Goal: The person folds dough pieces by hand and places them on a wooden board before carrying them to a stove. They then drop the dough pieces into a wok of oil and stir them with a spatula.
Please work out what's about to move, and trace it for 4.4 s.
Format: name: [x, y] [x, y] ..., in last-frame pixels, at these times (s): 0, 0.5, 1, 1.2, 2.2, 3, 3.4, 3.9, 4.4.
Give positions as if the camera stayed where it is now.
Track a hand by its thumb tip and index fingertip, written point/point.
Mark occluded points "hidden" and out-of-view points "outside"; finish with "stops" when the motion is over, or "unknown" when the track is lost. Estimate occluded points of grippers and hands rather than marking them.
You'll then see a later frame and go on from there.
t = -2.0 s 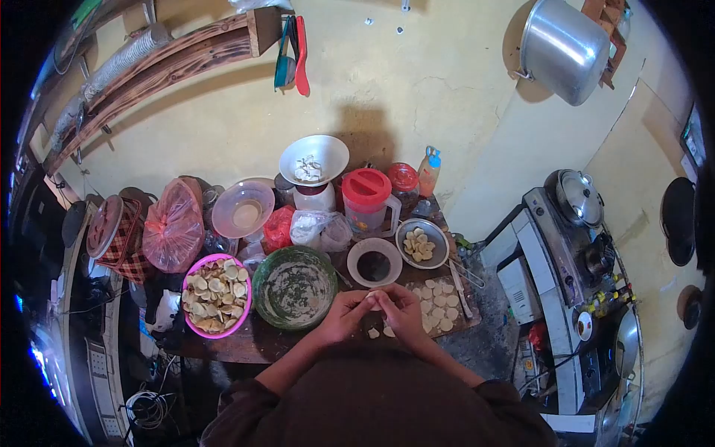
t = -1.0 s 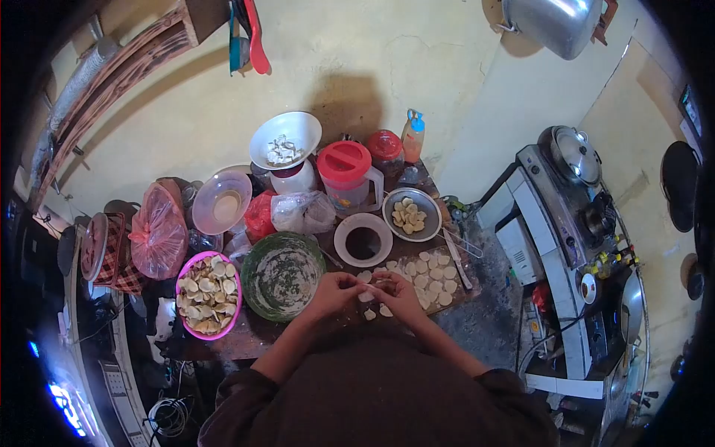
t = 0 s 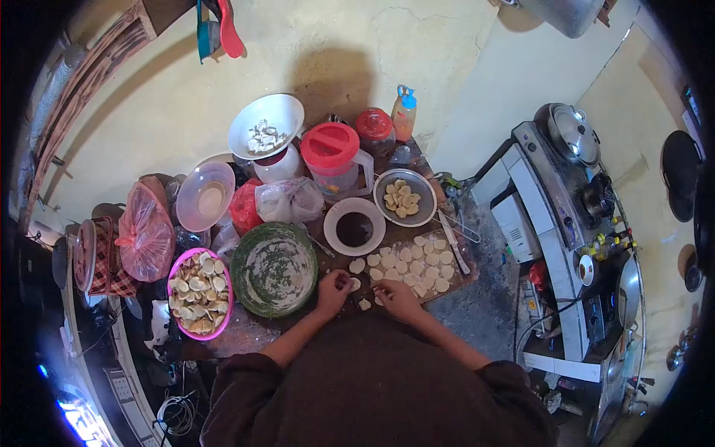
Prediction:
left hand: [352, 281]/[347, 279] [347, 288]/[344, 281] [347, 301]/[354, 280] [346, 301]/[353, 279] [349, 307]/[359, 288] [349, 304]/[354, 287] [349, 301]/[355, 281] [351, 302]/[357, 287] [355, 306]/[364, 287]
right hand: [377, 292]/[375, 285] [369, 297]/[360, 287] [370, 298]/[360, 284] [367, 299]/[356, 284] [365, 298]/[361, 288] [369, 299]/[359, 284] [370, 299]/[359, 281] [371, 296]/[363, 288] [437, 294]/[452, 274]

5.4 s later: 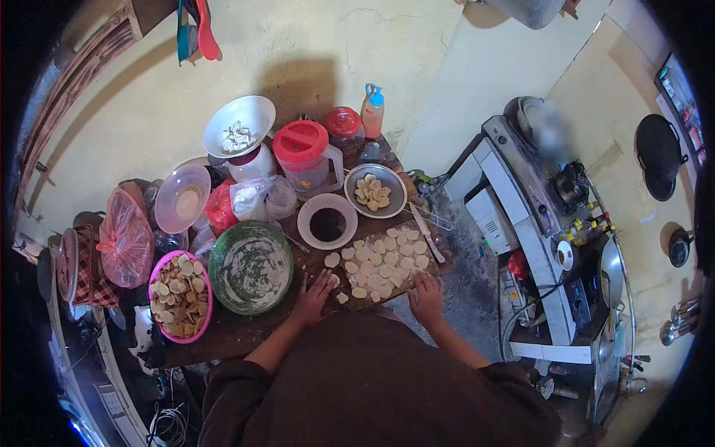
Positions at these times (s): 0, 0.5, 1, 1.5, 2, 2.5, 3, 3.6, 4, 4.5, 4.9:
right hand: [409, 293]/[416, 273] [411, 290]/[415, 274] [426, 274]/[422, 262] [425, 274]/[421, 265] [422, 275]/[419, 268] [423, 259]/[419, 252] [422, 259]/[419, 255] [410, 261]/[404, 254] [406, 261]/[402, 253] [404, 270]/[400, 255] [394, 265]/[403, 247]

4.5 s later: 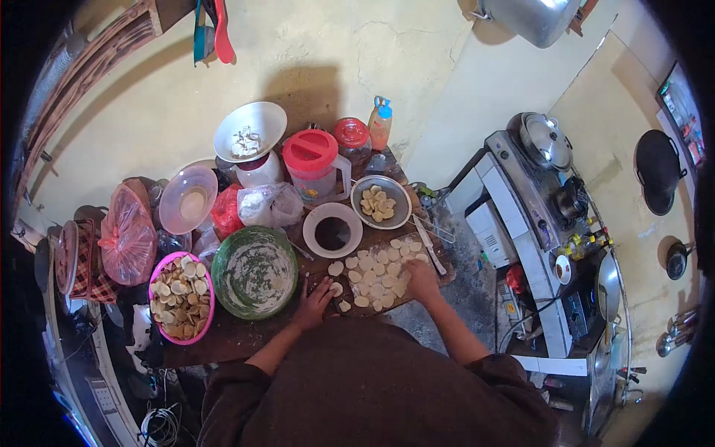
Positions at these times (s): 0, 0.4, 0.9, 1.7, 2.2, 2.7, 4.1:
left hand: [338, 315]/[334, 289] [338, 315]/[334, 288] [338, 314]/[334, 288] [340, 305]/[344, 288] [396, 296]/[405, 281] [396, 300]/[398, 286] [407, 274]/[407, 271]
right hand: [406, 280]/[403, 266] [398, 276]/[406, 258] [403, 271]/[412, 256] [414, 284]/[410, 271] [414, 281]/[419, 274] [408, 275]/[416, 270] [414, 284]/[417, 277]

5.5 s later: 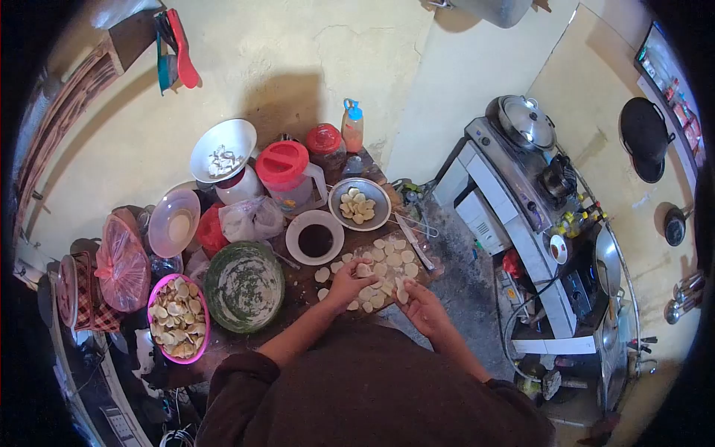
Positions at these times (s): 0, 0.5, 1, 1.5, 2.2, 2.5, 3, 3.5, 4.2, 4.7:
flat pale dough piece: [401, 292] [384, 288] [367, 272] [370, 271] [382, 281] [387, 284] [410, 283] [418, 261] [423, 247] [424, 252]
small pale dough piece: [364, 270] [354, 271] [361, 272] hidden hidden hidden hidden [402, 257] stops
left hand: [375, 278]/[371, 264] [357, 265]/[368, 262] [368, 270]/[376, 264] [367, 272]/[367, 273] [374, 275]/[376, 274] [383, 283]/[381, 280] [408, 284]/[409, 274] [417, 259]/[416, 250] [420, 251]/[417, 246] [421, 255]/[421, 250]
right hand: [409, 285]/[402, 279] [386, 287]/[384, 288] [370, 278]/[368, 276] [374, 275]/[376, 274] [384, 281]/[386, 277] [390, 284]/[390, 281] [410, 278]/[405, 286] [418, 261]/[416, 260] [424, 253]/[420, 245] [428, 253]/[423, 254]

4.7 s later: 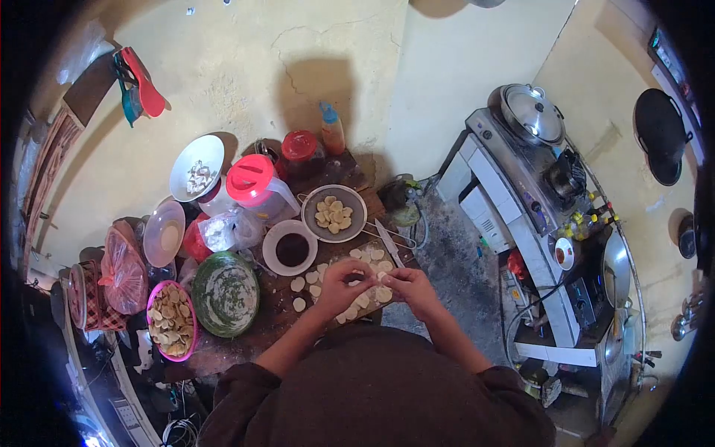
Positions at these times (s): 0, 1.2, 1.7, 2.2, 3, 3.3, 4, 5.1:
flat pale dough piece: [381, 276] [382, 275] [380, 274] [378, 268] [374, 271] [375, 268] [377, 262] [368, 270]
small pale dough piece: [354, 282] hidden hidden hidden hidden [357, 268] [353, 265] hidden
left hand: [376, 280]/[376, 274] [380, 282]/[379, 274] [376, 278]/[376, 274] [373, 270]/[373, 268] [371, 273]/[370, 270] [377, 275]/[368, 252] [367, 271]/[353, 248] [368, 271]/[360, 254]
right hand: [386, 277]/[383, 276] [384, 283]/[389, 272] [382, 278]/[382, 275] [381, 275]/[383, 269] [375, 277]/[377, 275] [385, 271]/[384, 270] [385, 267]/[384, 262] [369, 280]/[375, 279]

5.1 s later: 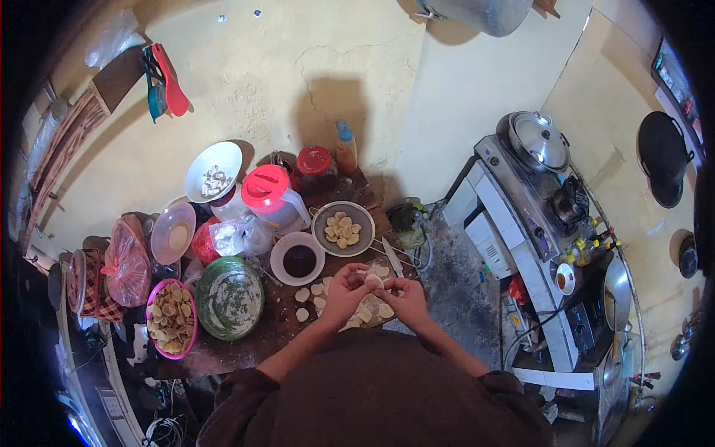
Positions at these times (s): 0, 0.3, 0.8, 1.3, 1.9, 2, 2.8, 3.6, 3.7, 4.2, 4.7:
flat pale dough piece: [374, 282] [376, 282] [384, 287] [390, 297] [397, 305] [397, 305] [382, 287] [383, 300] [381, 297] [377, 290] [382, 293]
small pale dough piece: hidden hidden [359, 284] [364, 291] [374, 290] [374, 290] [367, 293] [359, 295] [358, 294] hidden hidden
left hand: [374, 283]/[368, 267] [373, 284]/[366, 271] [373, 290]/[369, 275] [372, 296]/[368, 289] [375, 300]/[372, 293] [376, 299]/[373, 292] [385, 296]/[381, 277] [377, 299]/[378, 286] [376, 301]/[379, 288] [370, 293]/[372, 285] [375, 292]/[377, 289]
right hand: [375, 291]/[381, 291] [381, 288]/[384, 279] [385, 289]/[385, 289] [397, 296]/[394, 295] [396, 305]/[394, 302] [396, 304]/[393, 301] [387, 289]/[387, 278] [388, 291]/[380, 290] [384, 294]/[378, 292] [388, 296]/[385, 286] [385, 301]/[383, 289]

